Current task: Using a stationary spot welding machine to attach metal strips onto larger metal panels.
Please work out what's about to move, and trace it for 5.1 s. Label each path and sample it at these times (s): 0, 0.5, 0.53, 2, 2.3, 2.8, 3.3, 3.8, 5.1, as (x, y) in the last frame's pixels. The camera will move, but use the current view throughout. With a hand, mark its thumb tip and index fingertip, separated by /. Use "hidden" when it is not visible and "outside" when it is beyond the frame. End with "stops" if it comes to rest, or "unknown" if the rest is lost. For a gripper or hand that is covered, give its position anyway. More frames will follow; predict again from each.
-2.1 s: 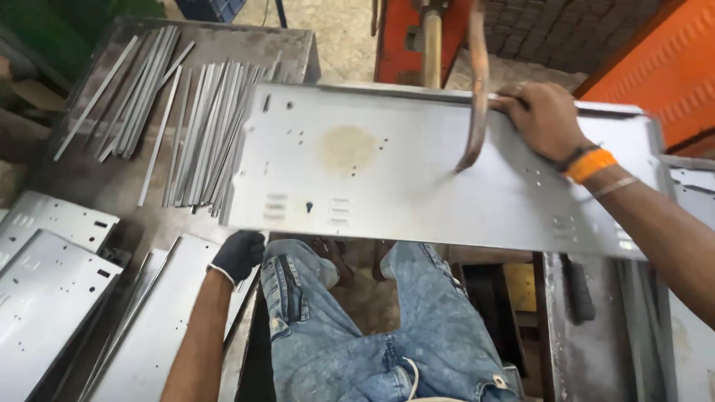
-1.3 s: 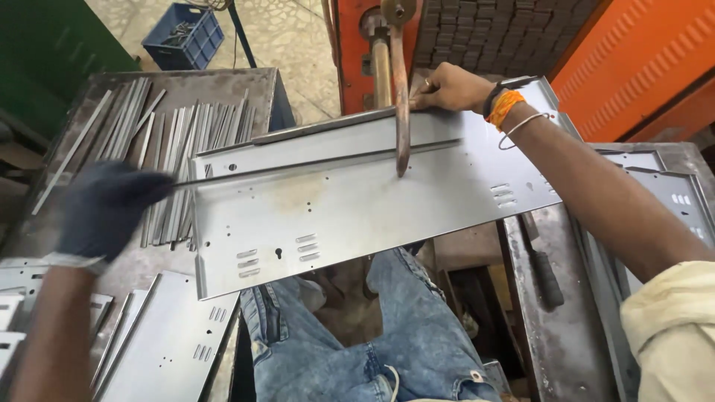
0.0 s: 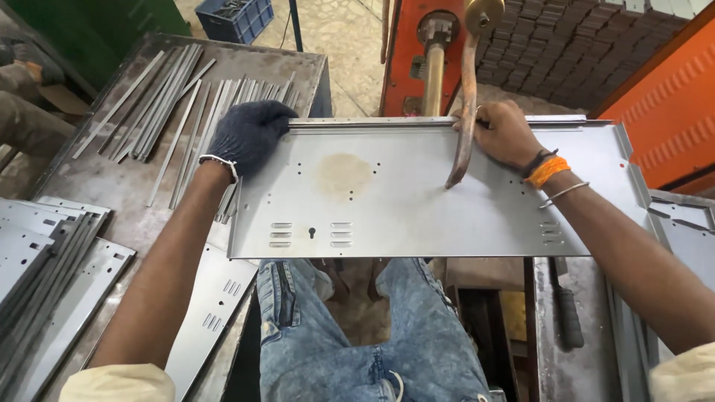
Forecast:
large vented metal panel with a round stain: (436, 188) (436, 190) (434, 190) (478, 269) (517, 269) (531, 267) (579, 272) (505, 260) (360, 254)
long metal spacer bar: (436, 121) (443, 122) (442, 122) (502, 187) (541, 191) (543, 187) (579, 187) (526, 182) (384, 171)
thin metal strip: (430, 131) (437, 131) (437, 130) (498, 193) (536, 196) (541, 193) (577, 194) (521, 186) (382, 176)
left hand: (287, 121)/(290, 116) (305, 121)/(305, 102) (307, 124)/(306, 106) (337, 175)/(340, 162) (379, 175)/(383, 168) (398, 170)/(394, 164) (424, 142)/(428, 139) (386, 160)/(378, 156) (429, 185)/(394, 181)
right hand: (456, 127)/(469, 128) (475, 127)/(481, 128) (475, 127)/(481, 127) (504, 189)/(519, 189) (533, 198)/(556, 200) (541, 194)/(559, 194) (573, 191)/(601, 194) (526, 187)/(540, 180) (482, 194)/(489, 192)

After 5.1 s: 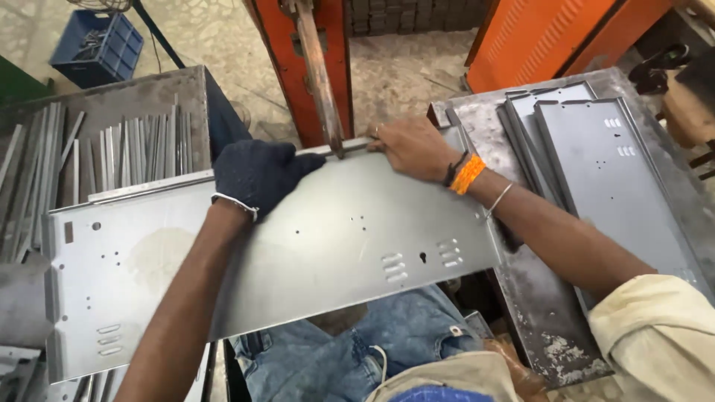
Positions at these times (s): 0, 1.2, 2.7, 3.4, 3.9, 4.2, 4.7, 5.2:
large vented metal panel with a round stain: (274, 251) (203, 266) (206, 326) (119, 381) stops
large vented metal panel: (617, 201) (617, 201) (617, 201) (617, 201) (617, 201) (617, 201) (552, 200) (429, 155)
long metal spacer bar: (274, 163) (198, 182) (403, 210) (257, 250) (489, 203) (580, 232) (550, 164) (564, 74)
thin metal strip: (274, 169) (198, 187) hidden hidden hidden hidden hidden hidden
left hand: (318, 159)/(288, 168) (261, 183)/(224, 190) (184, 268)/(176, 279) (172, 297)/(172, 280) (441, 199)/(445, 200) (490, 218)/(490, 224) (534, 235)/(522, 225) (437, 234)/(424, 217)
right hand: (375, 147)/(382, 143) (377, 144)/(368, 127) (433, 217)/(441, 209) (307, 247)/(318, 237) (479, 206)/(491, 197) (572, 231)/(581, 224) (550, 184)/(545, 180) (521, 164)/(509, 143)

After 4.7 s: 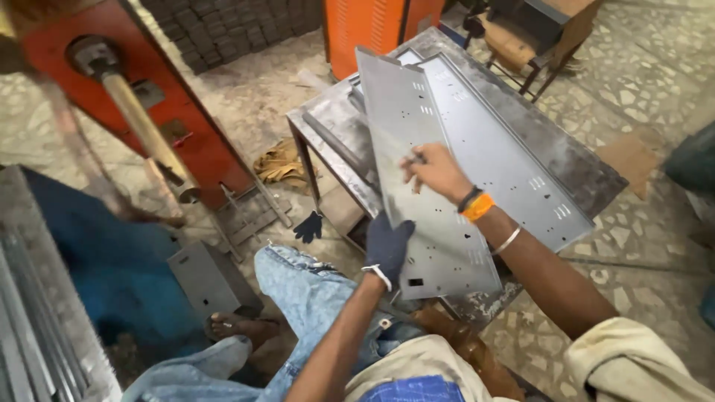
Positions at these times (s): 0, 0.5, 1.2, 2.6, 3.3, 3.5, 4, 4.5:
large vented metal panel: (422, 179) (278, 193) (195, 276) (222, 225) (223, 225) (222, 228) (212, 233) (210, 243)
long metal spacer bar: (402, 151) (360, 74) (242, 141) (186, 154) (179, 153) (181, 158) (152, 168) (140, 175)
left hand: (413, 223)/(404, 215) (299, 284)/(288, 266) (177, 394)/(167, 365) outside outside outside outside outside
right hand: (410, 169)/(405, 166) (362, 171)/(348, 153) (300, 203)/(292, 195) (182, 162)/(200, 154) (177, 161)/(196, 152) (169, 165)/(183, 155) (154, 166)/(163, 158) (144, 160)/(154, 151)

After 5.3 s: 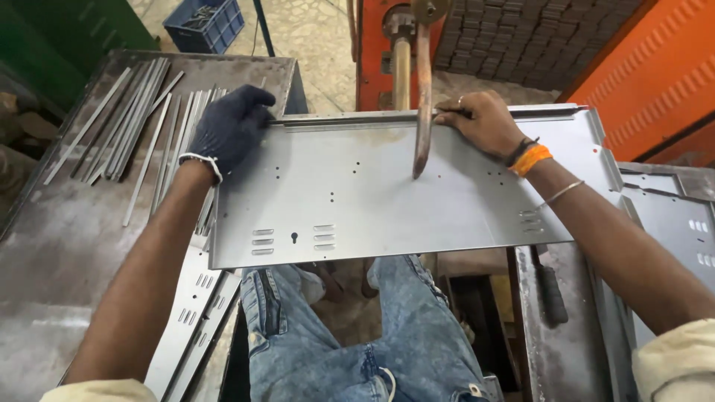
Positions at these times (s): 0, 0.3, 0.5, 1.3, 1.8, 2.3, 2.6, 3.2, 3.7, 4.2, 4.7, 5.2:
large vented metal panel: (413, 188) (416, 186) (416, 187) (411, 212) (424, 248) (470, 242) (480, 251) (539, 248) (540, 244) (407, 229) (350, 239) (327, 241)
long metal spacer bar: (427, 114) (423, 115) (420, 115) (432, 135) (429, 165) (482, 158) (493, 168) (542, 171) (558, 163) (430, 153) (363, 162) (334, 166)
thin metal strip: (419, 123) (417, 125) (415, 125) (429, 141) (428, 171) (480, 165) (492, 174) (540, 178) (554, 171) (428, 158) (361, 168) (332, 172)
left hand: (264, 108)/(268, 101) (257, 100)/(268, 89) (256, 95)/(263, 79) (278, 140)/(278, 132) (276, 169)/(274, 165) (335, 163)/(333, 155) (345, 171)/(346, 166) (394, 138)/(395, 141) (399, 152)/(403, 154) (282, 148)/(268, 133) (395, 169)/(381, 163) (387, 174)/(356, 173)
right hand: (441, 119)/(441, 110) (438, 119)/(438, 112) (438, 118)/(442, 117) (428, 134)/(442, 139) (428, 165)/(448, 169) (478, 165)/(497, 165) (491, 176)/(509, 175) (536, 172)/(566, 178) (538, 172)/(562, 171) (495, 164)/(509, 166) (435, 166)/(450, 169) (445, 173)/(457, 174)

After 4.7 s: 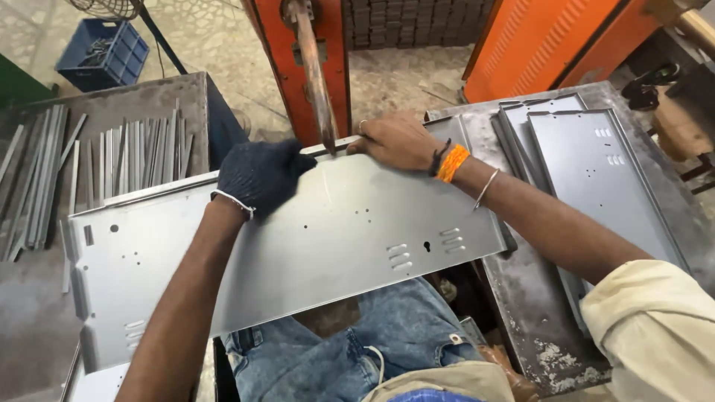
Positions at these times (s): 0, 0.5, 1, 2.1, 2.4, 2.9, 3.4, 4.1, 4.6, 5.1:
large vented metal panel: (290, 240) (262, 245) (206, 260) (266, 301) (288, 302) (297, 297) (294, 298) outside (135, 368) (135, 368)
long metal spacer bar: (279, 162) (251, 174) (195, 179) (254, 242) (271, 243) (293, 243) (307, 237) (355, 227) (321, 233) (568, 215)
thin metal strip: (279, 169) (251, 181) (195, 186) hidden hidden hidden hidden hidden hidden hidden
left hand: (310, 160)/(297, 157) (303, 166)/(275, 175) (252, 181)/(223, 189) (294, 240)/(259, 246) (314, 252)/(288, 246) (312, 255)/(287, 244) (298, 256)/(280, 242) outside (309, 240)/(319, 240) (510, 241)/(513, 239)
right hand: (350, 145)/(367, 143) (364, 149)/(375, 146) (360, 145)/(363, 135) (399, 185)/(399, 178) (395, 214)/(392, 188) (368, 221)/(351, 204) (338, 234)/(339, 225) (385, 231)/(391, 220) (370, 249)/(380, 235) (574, 228)/(577, 228)

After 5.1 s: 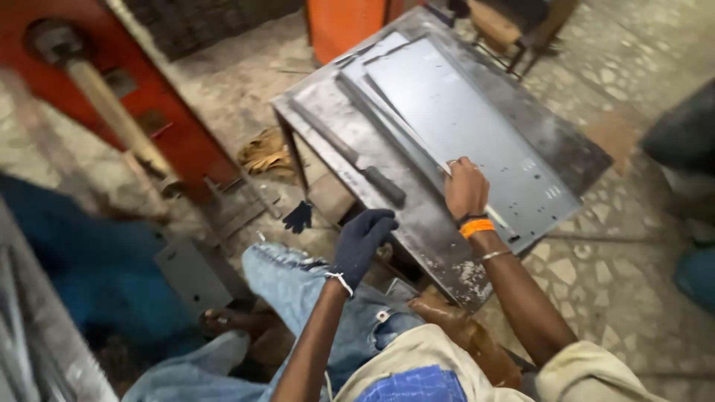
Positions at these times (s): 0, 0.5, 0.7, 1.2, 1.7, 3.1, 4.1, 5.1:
large vented metal panel: (471, 140) (446, 150) (405, 147) (282, 144) (182, 266) (188, 243) (216, 228) (210, 229)
long metal spacer bar: (436, 162) (421, 146) (402, 129) (330, 60) (205, 111) (135, 166) (168, 146) (136, 159)
left hand: (387, 221)/(392, 215) (422, 208)/(411, 200) (423, 196)/(411, 185) (297, 231)/(289, 211) (150, 359)/(152, 334) outside outside outside
right hand: (445, 171)/(448, 170) (422, 178)/(428, 173) (401, 159)/(403, 156) (374, 142)/(367, 134) (299, 155)/(295, 163) (152, 161)/(145, 149) (165, 152)/(160, 143) (133, 158)/(138, 151)

